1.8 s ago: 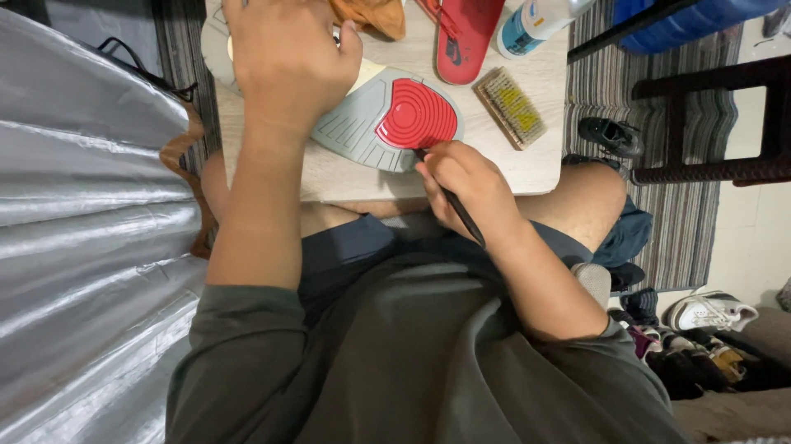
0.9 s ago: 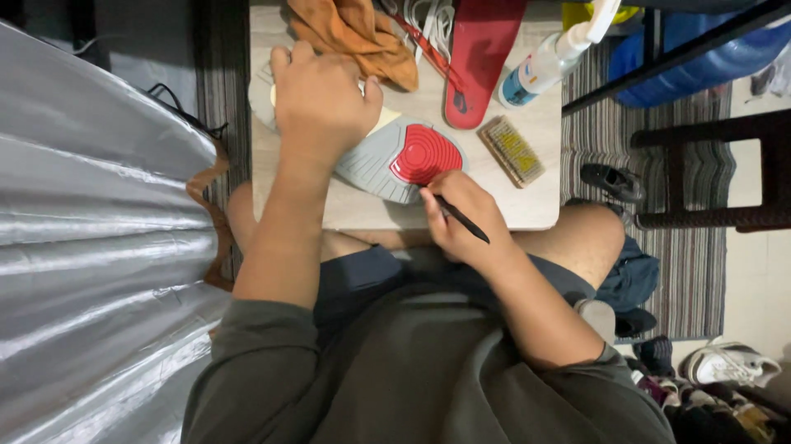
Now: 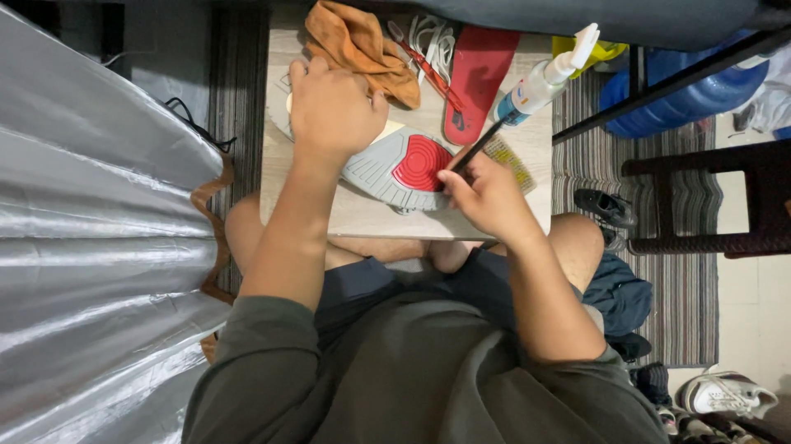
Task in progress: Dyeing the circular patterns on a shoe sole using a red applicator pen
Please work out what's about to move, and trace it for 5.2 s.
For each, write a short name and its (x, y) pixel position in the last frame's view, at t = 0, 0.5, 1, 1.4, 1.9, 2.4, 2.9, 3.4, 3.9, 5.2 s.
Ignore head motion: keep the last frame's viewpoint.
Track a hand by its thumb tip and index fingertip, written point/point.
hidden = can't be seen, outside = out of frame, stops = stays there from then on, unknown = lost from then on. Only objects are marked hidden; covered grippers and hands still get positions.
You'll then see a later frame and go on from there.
black applicator pen: (475, 148) (493, 153) (480, 161) (455, 156) (459, 177) (462, 187) (469, 193) (489, 184) (451, 170) (450, 168)
right hand: (440, 174)/(449, 175) (463, 159)/(448, 169) (451, 169)/(455, 174) (429, 166)/(434, 170) (433, 179)/(440, 180) (435, 186)/(439, 191) (445, 188)/(449, 191) (462, 189)/(458, 185) (428, 182)/(426, 189) (427, 181)/(428, 176)

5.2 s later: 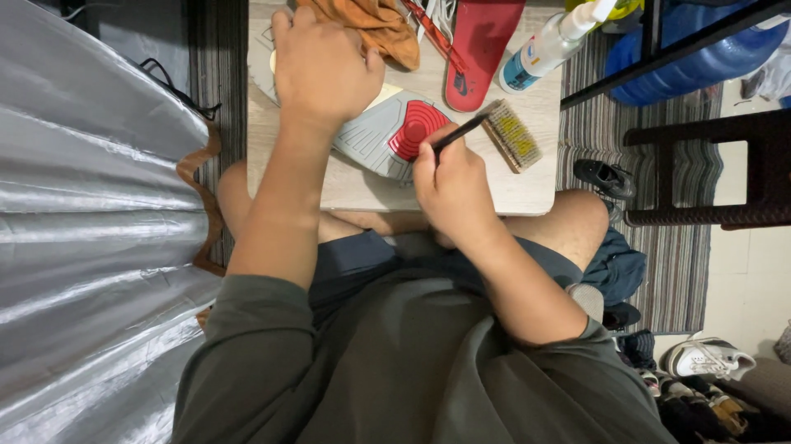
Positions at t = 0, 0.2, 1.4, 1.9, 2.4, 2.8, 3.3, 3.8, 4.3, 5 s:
black applicator pen: (452, 136) (462, 145) (458, 153) (454, 162) (467, 164) (449, 155) (457, 174) (471, 174) (489, 164) (483, 158)
right hand: (427, 150)/(428, 145) (440, 155)/(444, 151) (432, 161)/(432, 161) (429, 164)/(431, 161) (447, 167)/(450, 163) (422, 162)/(426, 158) (436, 168)/(438, 166) (444, 166)/(445, 165) (463, 162)/(464, 162) (455, 159)/(458, 160)

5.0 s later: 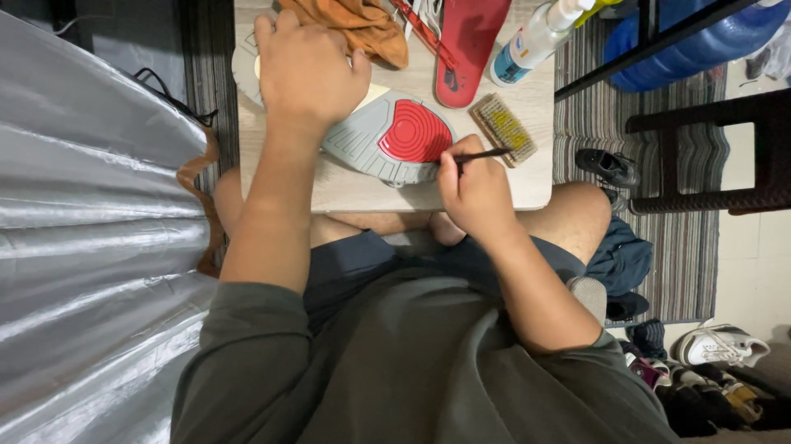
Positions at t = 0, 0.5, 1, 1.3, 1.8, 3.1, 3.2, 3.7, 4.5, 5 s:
black applicator pen: (475, 155) (472, 159) (429, 157) (460, 157) (423, 161) (489, 159) (513, 153) (492, 167) (440, 166) (456, 158)
right hand: (446, 157)/(449, 158) (447, 158)/(451, 158) (401, 158)/(406, 158) (433, 158)/(439, 158) (395, 158)/(400, 164) (458, 155)/(456, 158) (474, 152)/(475, 150) (458, 165)/(456, 161) (408, 167)/(409, 163) (427, 165)/(425, 163)

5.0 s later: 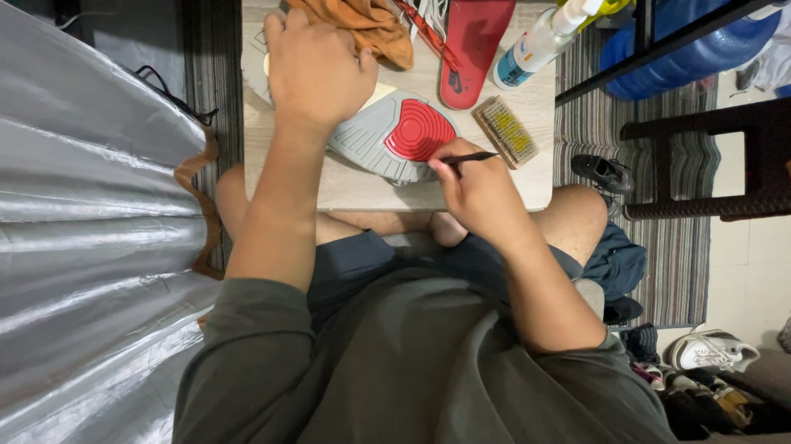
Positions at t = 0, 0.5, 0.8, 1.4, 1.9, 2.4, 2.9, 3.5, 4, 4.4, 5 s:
black applicator pen: (462, 158) (481, 157) (448, 152) (486, 155) (461, 164) (484, 167) (466, 167) (499, 171) (513, 169) (465, 174) (451, 167)
right hand: (434, 164)/(432, 163) (448, 162)/(446, 160) (423, 161)/(427, 161) (455, 159)/(454, 159) (432, 163)/(430, 163) (453, 162)/(453, 164) (432, 162)/(434, 164) (464, 162)/(461, 162) (514, 184)/(504, 180) (499, 195)/(467, 163) (461, 184)/(430, 160)

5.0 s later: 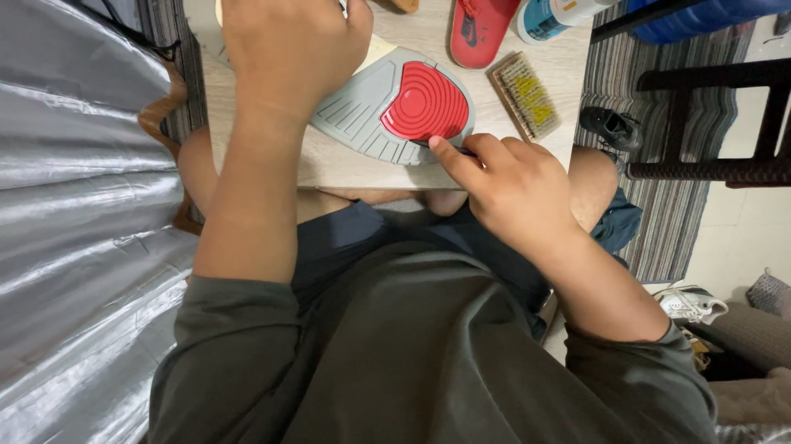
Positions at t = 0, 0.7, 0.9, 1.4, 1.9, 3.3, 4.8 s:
black applicator pen: (460, 149) (486, 149) (485, 151) (508, 133) (491, 141) (495, 135) (488, 145)
left hand: outside/(320, 17) outside/(320, 12) outside/(319, 8) outside/(318, 11) outside/(319, 7) outside (413, 37)/(378, 39)
right hand: (470, 169)/(436, 140) (500, 172)/(464, 140) (487, 167)/(454, 140) (517, 146)/(487, 131) (495, 159)/(463, 137) (514, 152)/(492, 123) (446, 148)/(442, 139)

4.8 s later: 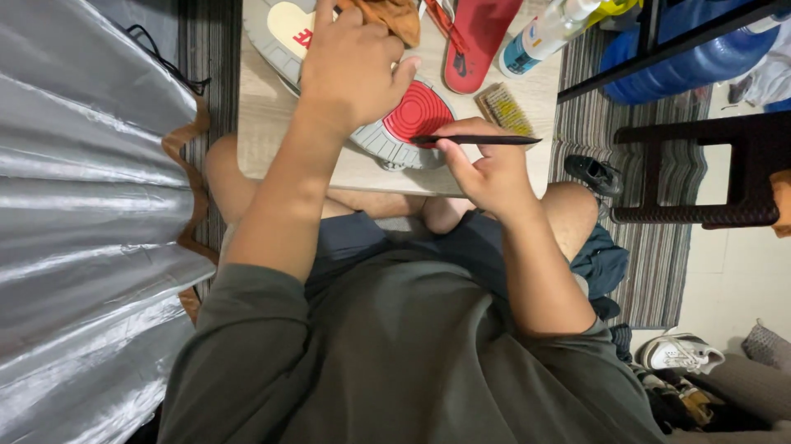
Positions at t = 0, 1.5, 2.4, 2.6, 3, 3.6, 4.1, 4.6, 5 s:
black applicator pen: (476, 139) (482, 155) (468, 162) (471, 159) (478, 149) (469, 159) (477, 156) (485, 146) (476, 153)
right hand: (441, 141)/(438, 135) (452, 153)/(448, 148) (449, 157)/(445, 154) (445, 153)/(442, 152) (457, 146)/(456, 146) (451, 150)/(454, 153) (455, 146)/(458, 151) (458, 145)/(457, 148) (446, 148)/(449, 149)

